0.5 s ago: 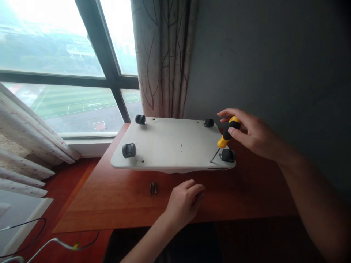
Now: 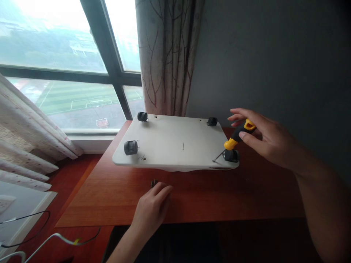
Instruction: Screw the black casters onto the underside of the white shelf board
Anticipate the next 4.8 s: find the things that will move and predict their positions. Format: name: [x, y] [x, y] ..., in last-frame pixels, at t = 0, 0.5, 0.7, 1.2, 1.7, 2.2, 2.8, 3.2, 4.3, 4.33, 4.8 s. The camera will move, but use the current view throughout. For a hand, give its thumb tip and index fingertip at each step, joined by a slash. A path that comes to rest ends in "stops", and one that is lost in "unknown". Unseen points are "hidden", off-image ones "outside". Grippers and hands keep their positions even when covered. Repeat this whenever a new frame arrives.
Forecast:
yellow and black screwdriver: [234, 141] [235, 141] [234, 141] [234, 141] [233, 141] [233, 142] [233, 140] [228, 150] [205, 163] [204, 163] [198, 166]
dark metal screw: [154, 182] [156, 186] [157, 185] [167, 184] [167, 179] [167, 178] hidden hidden [167, 180] stops
left hand: [167, 195]/[173, 190] [151, 191]/[153, 183] [154, 189]/[157, 182] [164, 187]/[167, 180] [167, 185]/[171, 184] [170, 184]/[175, 184] [177, 185]/[179, 184] [182, 191]/[182, 185] [183, 193]/[182, 190] stops
right hand: [236, 132]/[230, 113] [232, 130]/[237, 119] [233, 130]/[236, 119] [233, 131]/[237, 119] [236, 136]/[233, 123] [232, 135]/[236, 123] [234, 132]/[235, 117] [231, 143]/[232, 126] [206, 156]/[210, 142] [205, 155]/[210, 142] [199, 161]/[200, 149]

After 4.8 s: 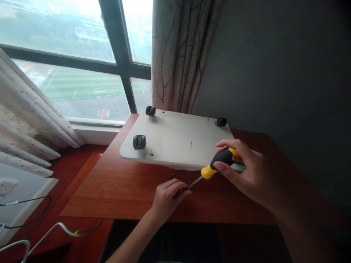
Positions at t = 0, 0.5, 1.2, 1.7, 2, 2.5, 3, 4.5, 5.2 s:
yellow and black screwdriver: [213, 167] [259, 98] [228, 92] [227, 91] [222, 96] [220, 99] stops
dark metal screw: [184, 191] [214, 135] [211, 116] [210, 116] stops
left hand: [190, 191]/[187, 190] [219, 137]/[214, 137] [212, 116]/[213, 114] [211, 116]/[211, 114] [209, 119]/[211, 116] [201, 132]/[204, 128] [166, 173]/[175, 162] stops
right hand: [216, 162]/[216, 149] [270, 79]/[265, 65] [231, 78]/[233, 77] [231, 76]/[232, 78] [224, 83]/[228, 85] [219, 85]/[222, 84] [222, 85]/[224, 86] [220, 88]/[222, 85] [225, 89]/[222, 88]

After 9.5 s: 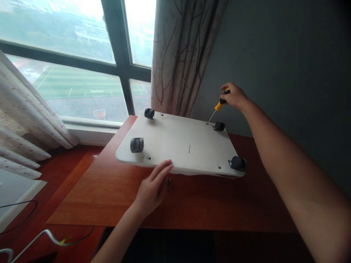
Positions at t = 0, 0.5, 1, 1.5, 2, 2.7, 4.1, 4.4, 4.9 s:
right hand: [220, 96]/[220, 90] [219, 97]/[221, 92] [221, 98]/[223, 93] [223, 98]/[225, 93] [220, 98]/[221, 91] [217, 96]/[223, 91] [216, 97]/[222, 90] [218, 96]/[225, 90] [223, 98]/[229, 89]

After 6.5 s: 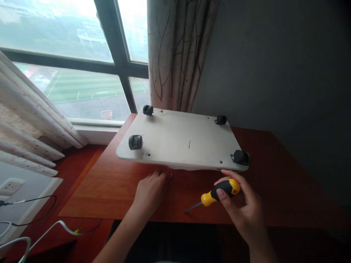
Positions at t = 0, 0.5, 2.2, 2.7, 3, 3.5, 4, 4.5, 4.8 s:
yellow and black screwdriver: [213, 196] [212, 196] hidden [106, 141] [116, 132] [133, 116] [132, 117] [136, 117] [138, 117]
dark metal screw: [166, 178] [156, 174] hidden [157, 153] stops
left hand: [163, 180]/[165, 182] [154, 173]/[157, 171] unknown
right hand: [219, 190]/[222, 173] [218, 190]/[220, 173] [207, 184]/[214, 166] stops

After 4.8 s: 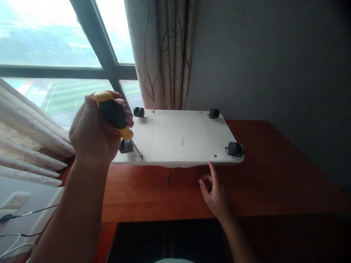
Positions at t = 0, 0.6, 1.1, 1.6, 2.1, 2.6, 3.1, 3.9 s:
left hand: [85, 86]/[115, 97] [93, 95]/[119, 93] [102, 101]/[113, 105] [104, 104]/[113, 104] [82, 96]/[103, 102] [74, 93]/[102, 102] [81, 94]/[107, 100] [115, 111]/[116, 105]

